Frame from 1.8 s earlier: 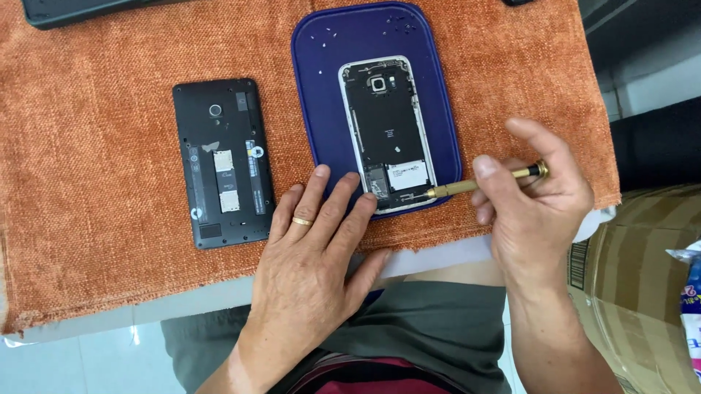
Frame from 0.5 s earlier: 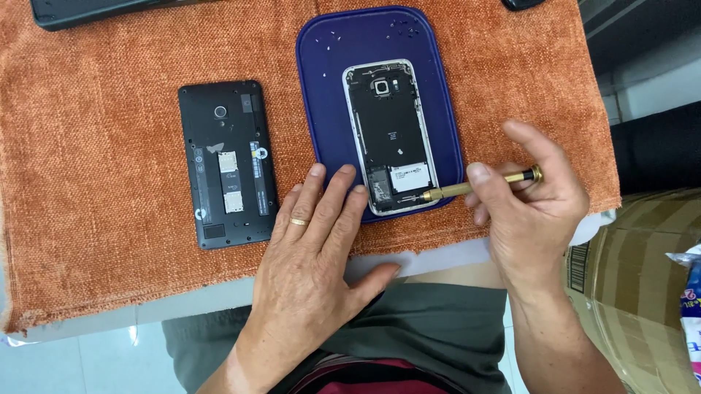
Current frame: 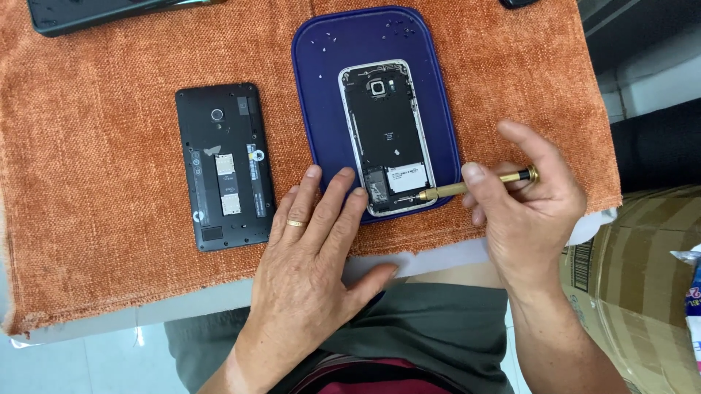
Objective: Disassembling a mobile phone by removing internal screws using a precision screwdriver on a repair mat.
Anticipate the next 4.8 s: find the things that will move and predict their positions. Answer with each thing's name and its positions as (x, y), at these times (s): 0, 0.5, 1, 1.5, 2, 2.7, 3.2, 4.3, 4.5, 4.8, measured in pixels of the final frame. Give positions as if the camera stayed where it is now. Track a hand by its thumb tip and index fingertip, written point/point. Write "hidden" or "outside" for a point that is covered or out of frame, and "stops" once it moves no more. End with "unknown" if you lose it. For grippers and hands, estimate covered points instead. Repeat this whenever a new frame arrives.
gold precision screwdriver: (471, 186) (472, 190) (419, 202) (400, 206) (413, 204) (397, 220) (394, 214) hidden hidden hidden
right hand: (469, 164)/(500, 125) (471, 171)/(506, 129) (412, 202)/(386, 158) (395, 203)/(373, 175) (417, 210)/(395, 184) (406, 218)/(364, 192) (400, 201)/(382, 187) (399, 203)/(358, 186) (398, 213)/(360, 201) (395, 206)/(363, 181)

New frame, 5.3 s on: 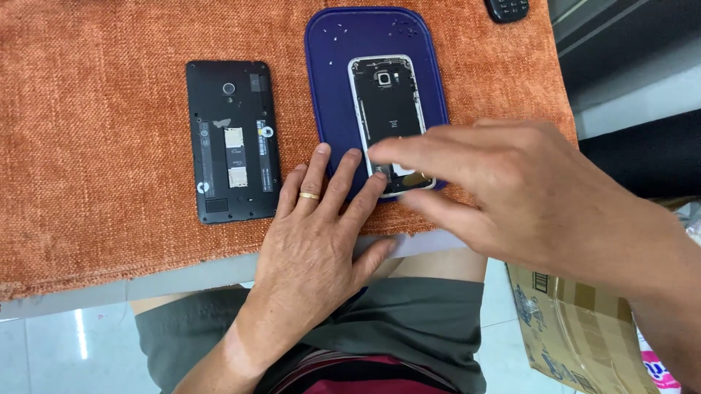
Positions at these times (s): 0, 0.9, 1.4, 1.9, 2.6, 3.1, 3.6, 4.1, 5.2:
right hand: (407, 190)/(379, 150) (413, 199)/(385, 150) (425, 174)/(385, 133) (419, 157)/(412, 152) (418, 183)/(383, 156) (418, 177)/(389, 148) (421, 182)/(372, 150) (421, 181)/(373, 151) (415, 169)/(380, 146)

